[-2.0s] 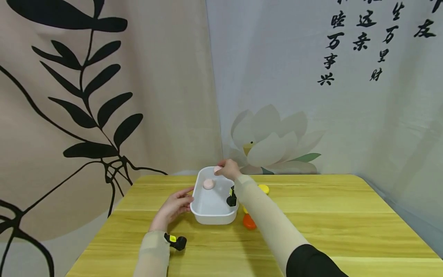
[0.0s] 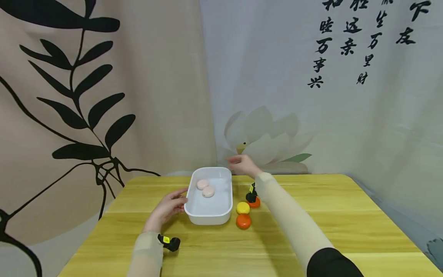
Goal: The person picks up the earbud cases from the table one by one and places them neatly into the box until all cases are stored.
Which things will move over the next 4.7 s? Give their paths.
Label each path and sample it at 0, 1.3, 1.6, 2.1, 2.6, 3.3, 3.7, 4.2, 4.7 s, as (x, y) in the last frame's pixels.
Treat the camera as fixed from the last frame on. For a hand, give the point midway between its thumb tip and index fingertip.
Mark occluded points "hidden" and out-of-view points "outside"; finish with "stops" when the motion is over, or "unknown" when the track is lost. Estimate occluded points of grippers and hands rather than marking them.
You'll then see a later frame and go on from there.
round yellow earbud case: hidden (256, 189) (256, 190) (256, 190) (257, 185) (258, 178) (257, 175) (256, 172) (257, 171)
right hand: (224, 164) (249, 186) (248, 188) (249, 189) (250, 184) (251, 178) (249, 175) (249, 173) (249, 171)

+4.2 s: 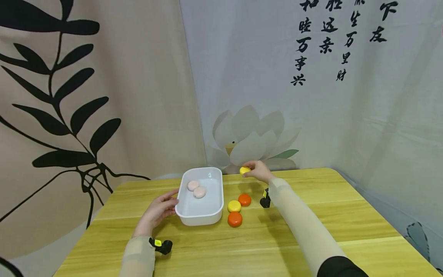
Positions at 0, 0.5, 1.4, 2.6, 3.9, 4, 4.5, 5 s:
round yellow earbud case: (245, 170) (245, 168) (240, 164) (225, 160) (210, 163) (208, 163) (206, 164) (205, 167)
right hand: (238, 171) (238, 169) (234, 164) (219, 161) (203, 163) (202, 164) (200, 165) (199, 167)

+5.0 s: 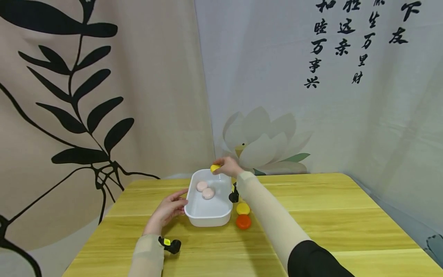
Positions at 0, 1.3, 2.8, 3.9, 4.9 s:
round yellow earbud case: (215, 168) (212, 174) (215, 186) stops
right hand: (209, 168) (206, 175) (205, 176) (237, 176) (245, 198)

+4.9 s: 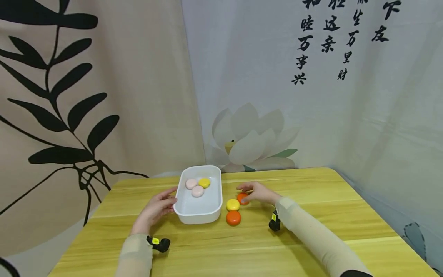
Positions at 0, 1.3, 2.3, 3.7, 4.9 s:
round orange earbud case: (243, 199) (244, 198) (244, 187) (237, 175) (225, 171)
right hand: (235, 194) (237, 198) (237, 187) (230, 176) (219, 172)

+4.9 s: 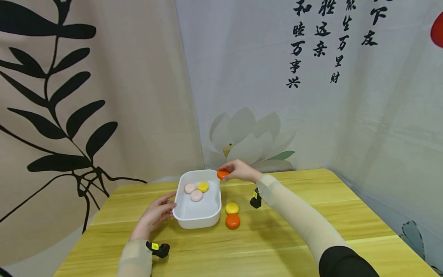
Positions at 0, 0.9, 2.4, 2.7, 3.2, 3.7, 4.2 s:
round orange earbud case: (223, 174) (215, 170) (201, 172) (199, 173) (196, 175) (192, 178) (188, 181)
right hand: (217, 175) (209, 171) (195, 173) (192, 174) (189, 176) (185, 179) (181, 182)

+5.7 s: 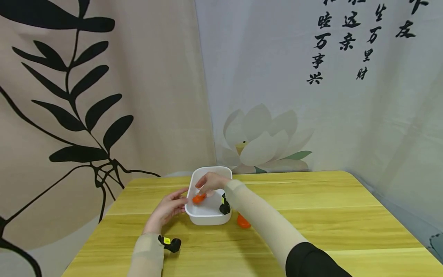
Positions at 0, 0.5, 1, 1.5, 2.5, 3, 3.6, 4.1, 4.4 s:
right hand: (194, 191) (193, 189) (194, 186) (202, 175) (216, 174) (222, 175) (234, 178) (240, 188) (241, 194)

